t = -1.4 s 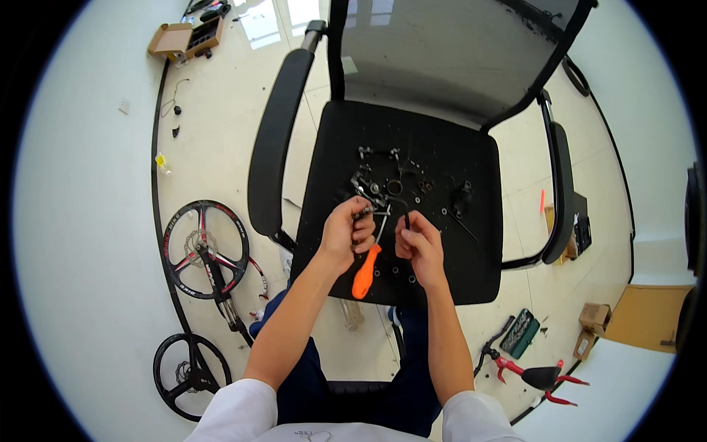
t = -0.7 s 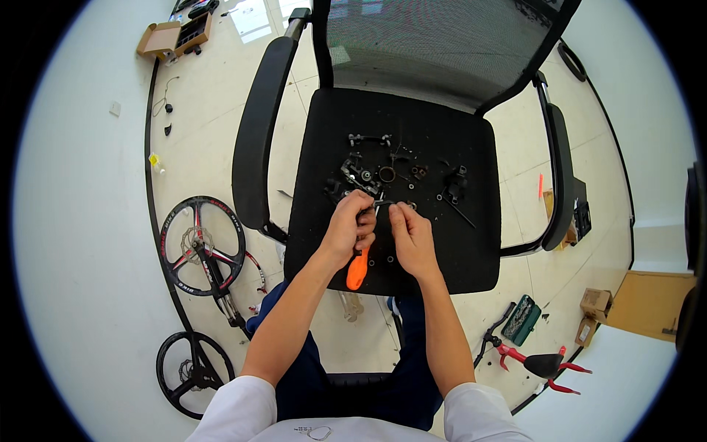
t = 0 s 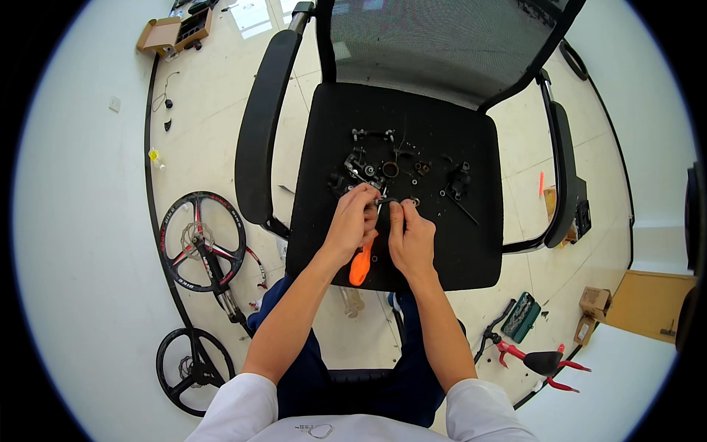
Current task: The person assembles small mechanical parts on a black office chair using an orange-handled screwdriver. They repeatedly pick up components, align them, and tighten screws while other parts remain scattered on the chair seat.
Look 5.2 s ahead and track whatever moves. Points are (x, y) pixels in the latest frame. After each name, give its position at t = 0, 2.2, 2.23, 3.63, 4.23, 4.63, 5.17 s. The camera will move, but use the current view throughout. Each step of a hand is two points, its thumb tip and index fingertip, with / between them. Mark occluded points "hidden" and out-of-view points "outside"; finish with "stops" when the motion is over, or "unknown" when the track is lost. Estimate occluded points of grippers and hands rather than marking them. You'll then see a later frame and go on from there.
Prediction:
black L-shaped hex key: (391, 200) (384, 184) (389, 191) hidden (385, 208) stops
small black brake caliper: (370, 207) (359, 186) (367, 194) hidden (371, 208) stops
right hand: (390, 205)/(398, 218) (394, 203)/(389, 214) (393, 203)/(390, 214) (370, 218)/(373, 218) (392, 205)/(396, 239) stops

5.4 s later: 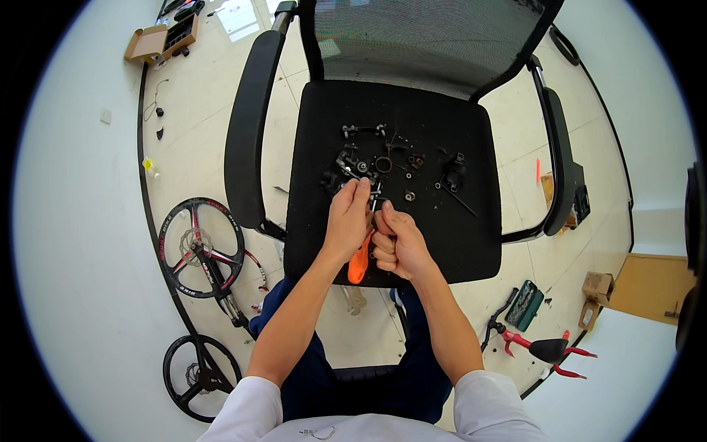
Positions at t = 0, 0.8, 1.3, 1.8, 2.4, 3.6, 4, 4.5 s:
left hand: (365, 181)/(366, 203) (374, 206)/(365, 198) (382, 196)/(373, 195) (365, 180)/(372, 206) (363, 190)/(367, 218) (371, 186)/(366, 215) (362, 182)/(364, 199) (367, 173)/(372, 201)
right hand: (390, 198)/(397, 233) (391, 196)/(376, 224) (398, 194)/(381, 221) (386, 200)/(386, 215) (381, 212)/(387, 221) (381, 210)/(393, 220) (380, 198)/(376, 228) (383, 200)/(377, 220)

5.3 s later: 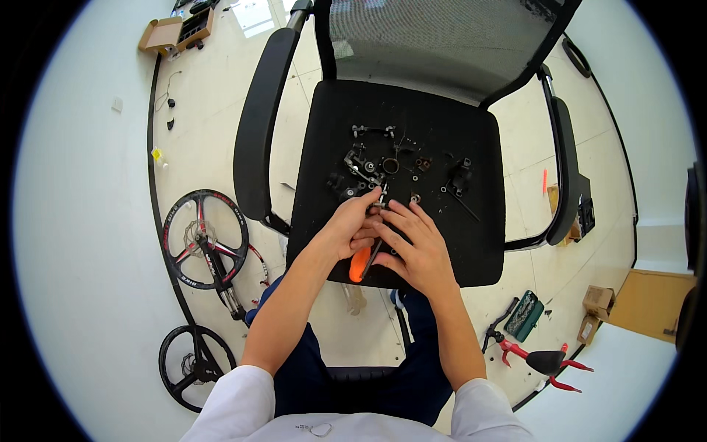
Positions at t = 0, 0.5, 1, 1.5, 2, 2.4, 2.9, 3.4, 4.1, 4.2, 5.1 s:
black L-shaped hex key: (374, 252) (372, 248) (396, 214) (406, 211) (420, 201) (428, 199) (416, 204) (414, 214) (397, 214) stops
small black brake caliper: (373, 212) (380, 220) (383, 213) (385, 211) (393, 215) (399, 226) (384, 209) (384, 219) (377, 213) stops
left hand: (376, 185)/(371, 211) (379, 196)/(378, 222) (380, 196)/(381, 219) (381, 194)/(377, 210) (391, 205)/(383, 215) (398, 219)/(385, 225) (385, 193)/(374, 214) (388, 202)/(375, 227) (371, 192)/(375, 219) (371, 191)/(373, 220) (382, 194)/(381, 208)
right hand: (375, 257)/(378, 222) (368, 246)/(385, 226) (398, 211)/(397, 212) (416, 193)/(402, 209) (438, 179)/(414, 209) (438, 181)/(418, 217) (420, 209)/(431, 186) (397, 216)/(417, 215) (392, 214)/(402, 224) (391, 213)/(400, 224) (388, 210)/(396, 222)

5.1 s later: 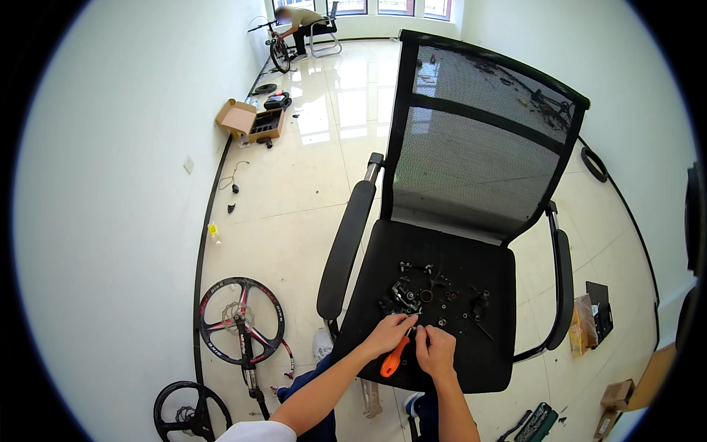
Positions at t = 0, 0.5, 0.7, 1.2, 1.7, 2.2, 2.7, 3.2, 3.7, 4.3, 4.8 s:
black L-shaped hex key: (425, 333) (424, 328) (423, 341) (417, 362) (419, 364) (418, 365) (427, 327) (413, 338) (398, 345) (380, 354) hidden
small black brake caliper: (411, 330) (413, 330) (414, 330) (417, 326) (416, 328) (415, 329) (413, 331) (408, 336) (394, 349) (375, 348) (390, 352)
left hand: (416, 316)/(414, 327) (421, 316)/(418, 324) (421, 317)/(418, 325) (426, 327)/(421, 325) (424, 323)/(421, 326) (426, 324)/(422, 330) (412, 309)/(418, 325) (420, 318)/(415, 338) (423, 328)/(410, 345) (400, 340)/(399, 349) (417, 330)/(402, 347)
right hand: (420, 328)/(424, 338) (420, 326)/(420, 340) (423, 325)/(422, 338) (432, 321)/(430, 339) (431, 320)/(428, 337) (431, 322)/(430, 340) (431, 320)/(429, 334) (412, 342)/(419, 349) (393, 358)/(399, 356) (376, 357)/(388, 354) (389, 354)/(401, 353)

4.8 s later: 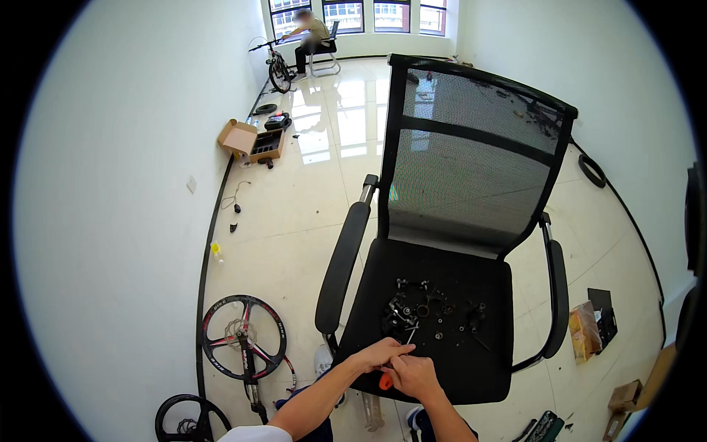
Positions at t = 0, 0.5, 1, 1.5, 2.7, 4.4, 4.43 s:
small black brake caliper: (387, 366) (385, 362) (381, 373) (377, 377) hidden hidden hidden
left hand: (413, 344)/(398, 361) (410, 340)/(402, 357) (414, 349)/(398, 359) (410, 347)/(401, 353) (416, 349)/(402, 357) (398, 334)/(382, 345) (396, 339)/(380, 349)
right hand: (385, 368)/(397, 366) (378, 371)/(394, 373) (374, 379)/(388, 374) (370, 379)/(385, 374) (379, 380)/(388, 371) (402, 300)/(438, 311) (388, 295)/(431, 303)

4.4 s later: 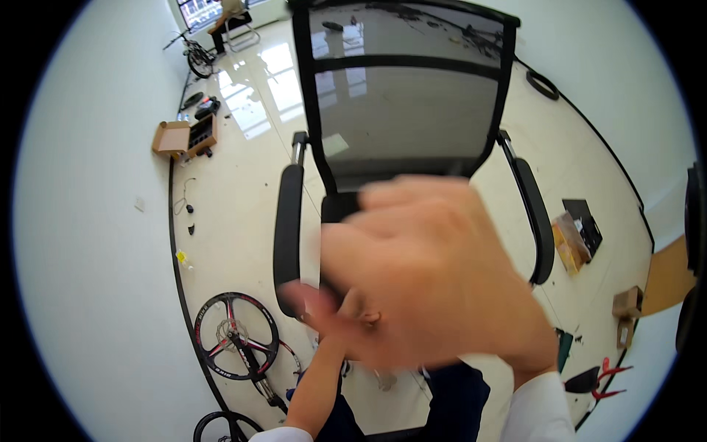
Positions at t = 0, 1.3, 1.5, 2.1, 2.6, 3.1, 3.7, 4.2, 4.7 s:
small black brake caliper: hidden (386, 299) (388, 302) (393, 298) hidden hidden (381, 302) (375, 311) (380, 323)
left hand: (386, 293)/(373, 309) (378, 263)/(372, 285) (380, 265)/(376, 289) (386, 270)/(388, 288) (388, 282)/(389, 298) (380, 277)/(384, 295) (369, 269)/(367, 297) (357, 274)/(359, 296) (383, 280)/(377, 295)
right hand: (356, 266)/(410, 267) (388, 300)/(395, 308) (389, 303)/(394, 311) (394, 302)/(395, 309) (397, 303)/(393, 314) (385, 306)/(388, 315) (387, 300)/(387, 309) (381, 307)/(384, 314) (387, 321)/(396, 322)

